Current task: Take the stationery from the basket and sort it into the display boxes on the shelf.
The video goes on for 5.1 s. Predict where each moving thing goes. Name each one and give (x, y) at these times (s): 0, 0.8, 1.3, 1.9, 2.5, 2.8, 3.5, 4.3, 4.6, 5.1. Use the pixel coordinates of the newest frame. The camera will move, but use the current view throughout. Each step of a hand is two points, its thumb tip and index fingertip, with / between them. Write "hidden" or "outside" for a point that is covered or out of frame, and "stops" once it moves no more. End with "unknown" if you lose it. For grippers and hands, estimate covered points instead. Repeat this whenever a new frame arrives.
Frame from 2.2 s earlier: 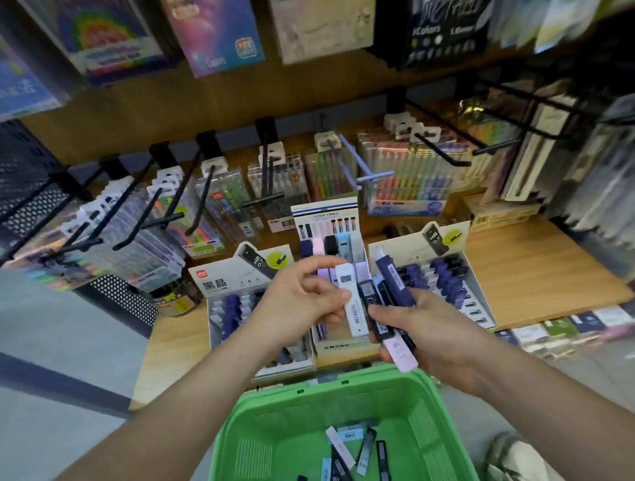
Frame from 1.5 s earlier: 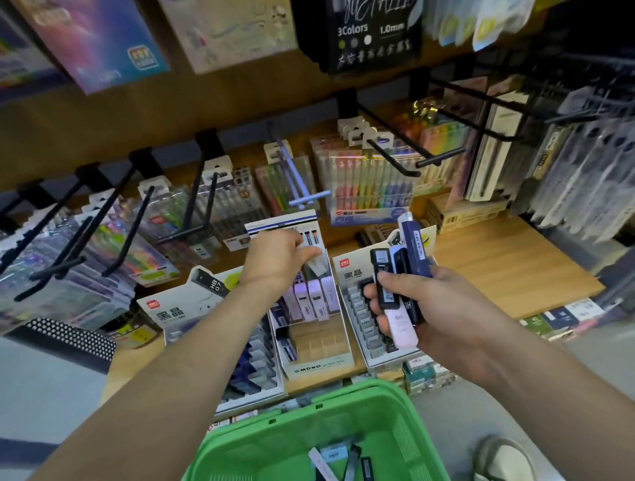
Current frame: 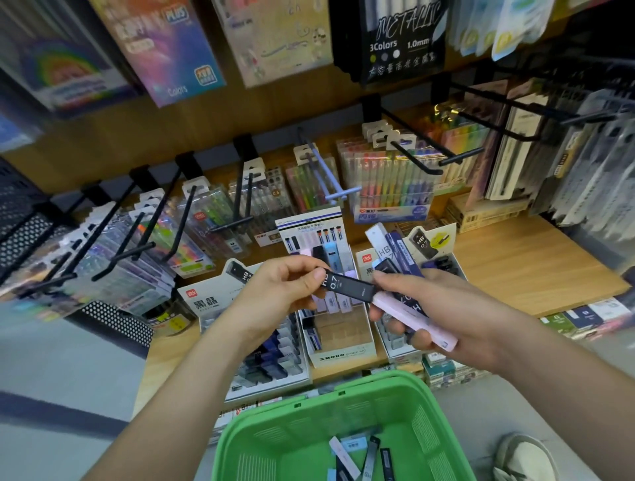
black HB lead case: (349, 287) (454, 270) (455, 281) hidden hidden hidden hidden hidden hidden hidden
black HB lead case: (399, 285) (586, 252) (607, 249) (577, 264) (502, 234) (460, 252) (468, 275) (470, 286) (506, 281) hidden
navy pencil lead case: (404, 254) (602, 228) (620, 229) (574, 240) (564, 239) (567, 237) (603, 218) (580, 222) (558, 244) (469, 223)
translucent grey HB lead case: (383, 246) (582, 217) (600, 218) (550, 229) (536, 230) (544, 216) (602, 197) (578, 203) (541, 224) (488, 249)
light blue pencil lead case: hidden (552, 239) (566, 236) (533, 255) (525, 266) (545, 249) (581, 229) (562, 241) (542, 257) (549, 249)
pink pencil lead case: (415, 320) (576, 284) (588, 282) (580, 301) (581, 303) (597, 304) (602, 282) (590, 287) (593, 309) (584, 292)
left hand: (321, 275)/(332, 274) (451, 262)/(449, 255) (458, 270)/(458, 266) (506, 219)/(520, 229) (464, 223)/(465, 224) (454, 231)/(463, 219) (449, 266)/(456, 258) (471, 282)/(467, 284) (501, 206)/(523, 223) (453, 217)/(464, 214)
right hand: (368, 277)/(360, 294) (545, 235)/(538, 248) (560, 233)/(548, 244) (527, 256)/(521, 268) (531, 252)/(502, 275) (529, 255)/(513, 263) (554, 225)/(556, 232) (542, 229)/(533, 242) (521, 264)/(521, 263) (525, 272)/(525, 272)

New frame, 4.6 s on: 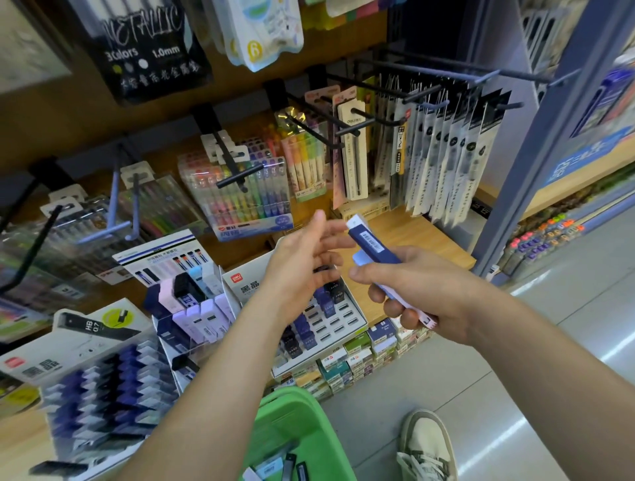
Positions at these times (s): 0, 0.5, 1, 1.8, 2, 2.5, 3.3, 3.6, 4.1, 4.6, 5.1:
navy pencil lead case: (374, 246) (300, 235) (333, 285) (258, 315) (217, 339) (109, 380) (144, 342) (122, 314) (169, 347) (196, 367) (184, 370)
translucent grey HB lead case: (358, 228) (322, 258) (324, 261) (305, 249) (240, 266) (179, 295) (197, 280) (203, 279) (188, 284) (199, 284) (154, 333)
light blue pencil lead case: (363, 261) (371, 251) (341, 261) hidden hidden hidden hidden hidden (193, 275) (204, 273) (185, 311)
pink pencil lead case: (406, 304) (401, 288) (375, 296) (320, 285) (266, 304) (203, 322) (215, 305) (219, 302) (215, 306) (227, 302) (213, 322)
left hand: (329, 213)/(353, 227) (284, 231)/(296, 226) (313, 264)/(315, 237) (247, 325)/(253, 326) (228, 366)/(218, 354) (137, 384)/(123, 329) (140, 332)/(143, 319) (110, 308)/(117, 292) (166, 339)/(172, 325) (193, 358)/(193, 350) (138, 344)/(137, 304)
right hand: (344, 271)/(350, 268) (353, 277)/(356, 276) (315, 278)/(314, 291) (265, 269)/(283, 266) (203, 304)/(225, 299) (150, 295)/(153, 310) (175, 296)/(175, 294) (176, 290)/(182, 287) (166, 289)/(171, 291) (187, 297)/(183, 294) (156, 331)/(167, 332)

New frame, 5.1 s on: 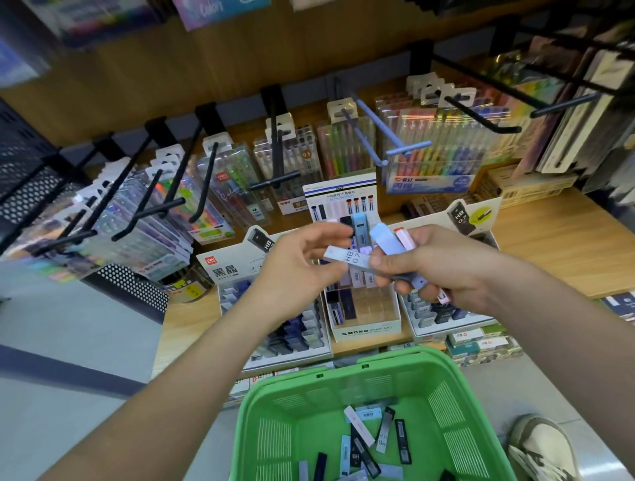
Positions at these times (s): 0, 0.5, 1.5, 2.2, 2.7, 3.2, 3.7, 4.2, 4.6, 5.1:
translucent grey HB lead case: (361, 262) (334, 264) (208, 321) (227, 318) (228, 317) hidden hidden hidden hidden hidden
light blue pencil lead case: (393, 248) (392, 239) (318, 291) (322, 292) (318, 293) (301, 293) (326, 289) (387, 274) (442, 266) (466, 253)
pink pencil lead case: (422, 265) (421, 264) (345, 301) (353, 300) (356, 300) (357, 304) (392, 309) (447, 253) (471, 262) (336, 273)
left hand: (343, 268)/(353, 231) (319, 274)/(309, 255) (197, 313)/(203, 308) (219, 306)/(229, 301) (223, 302)/(228, 302) (269, 284)/(275, 287) (299, 287)/(305, 284) (362, 252)/(367, 261) (432, 230)/(442, 235) (327, 241)/(343, 244)
right hand: (365, 259)/(369, 264) (369, 260)/(372, 258) (300, 284)/(298, 286) (312, 289)/(304, 290) (309, 296)/(313, 290) (301, 281)/(303, 295) (337, 274)/(339, 291) (428, 250)/(427, 254) (449, 252)/(449, 259) (472, 255)/(473, 255)

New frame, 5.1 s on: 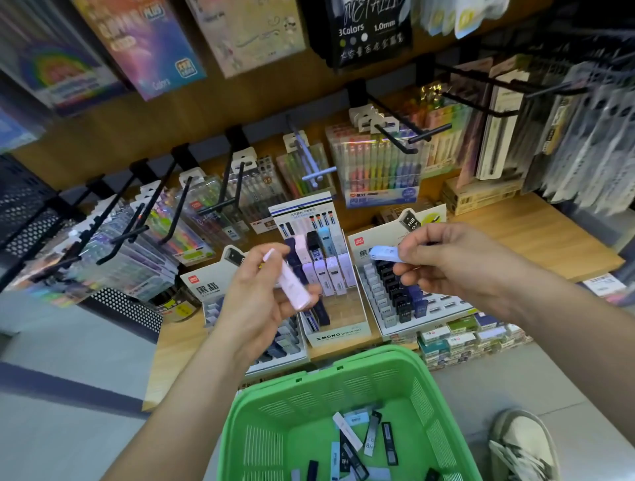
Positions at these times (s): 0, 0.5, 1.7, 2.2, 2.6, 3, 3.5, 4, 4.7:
light blue pencil lead case: (391, 254) (394, 246) (379, 251) (380, 249) (373, 254) (374, 254) (372, 254) (368, 254) (376, 248)
pink pencil lead case: (288, 280) (308, 281) (314, 281) (316, 283) (328, 305) stops
left hand: (278, 253)/(293, 254) (299, 284)/(303, 273) (311, 277)/(310, 273) (306, 284)/(309, 278) (325, 294)/(327, 295) (318, 299)/(327, 299) (332, 297)/(327, 290) (313, 282)/(308, 276) (318, 269)/(315, 257)
right hand: (397, 255)/(396, 255) (386, 252)/(386, 245) (365, 233)/(368, 247) (365, 234)/(369, 246) (372, 244)/(368, 248) (374, 245)/(369, 248) (377, 249)/(372, 246) (373, 248)/(369, 247) (378, 251)/(376, 244)

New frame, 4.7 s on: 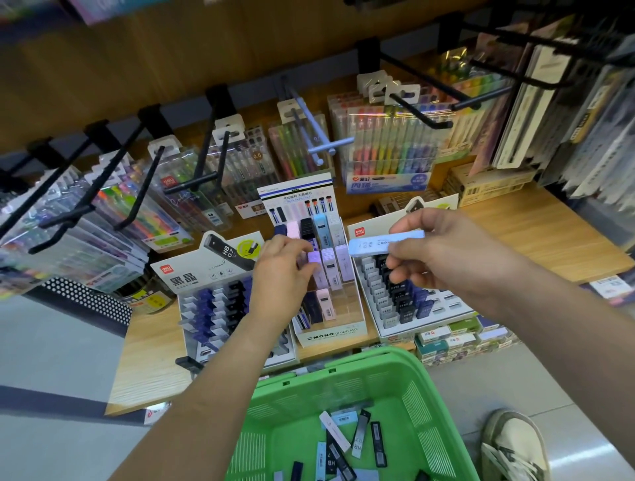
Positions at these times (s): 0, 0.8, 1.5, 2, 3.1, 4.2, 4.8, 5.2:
light blue pencil lead case: (385, 242) (323, 289) (312, 273) (340, 299) stops
bunch of lilac and dark lead cases: hidden hidden hidden hidden hidden outside (340, 475) (324, 456)
lilac pencil lead case: hidden hidden hidden hidden hidden hidden outside (310, 463)
left hand: (313, 262)/(310, 248) (283, 292)/(309, 328) (297, 266)/(301, 256) (339, 290)/(341, 282) (306, 460)/(304, 429) outside/(313, 476) outside/(310, 476) (313, 439)/(322, 439)
right hand: (389, 247)/(387, 238) (338, 277)/(331, 284) (374, 279)/(362, 286) (359, 336)/(351, 309) (406, 427)/(388, 409) outside/(346, 469) outside/(353, 464) (315, 465)/(303, 452)

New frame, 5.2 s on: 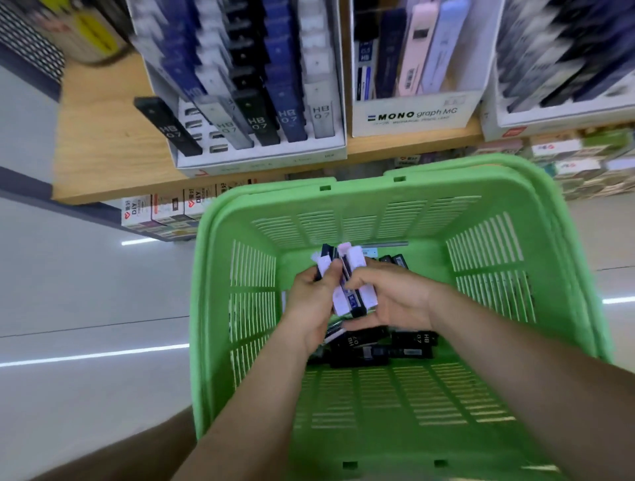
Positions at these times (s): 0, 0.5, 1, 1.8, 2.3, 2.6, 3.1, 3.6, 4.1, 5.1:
bunch of lilac and dark lead cases: (352, 281) (394, 261) hidden outside outside outside outside outside outside outside
lilac pencil lead case: (333, 286) (357, 287) outside outside outside outside outside outside outside outside
left hand: (339, 263)/(350, 265) (360, 243)/(364, 251) unknown
right hand: (342, 288)/(327, 274) (354, 259)/(351, 261) unknown

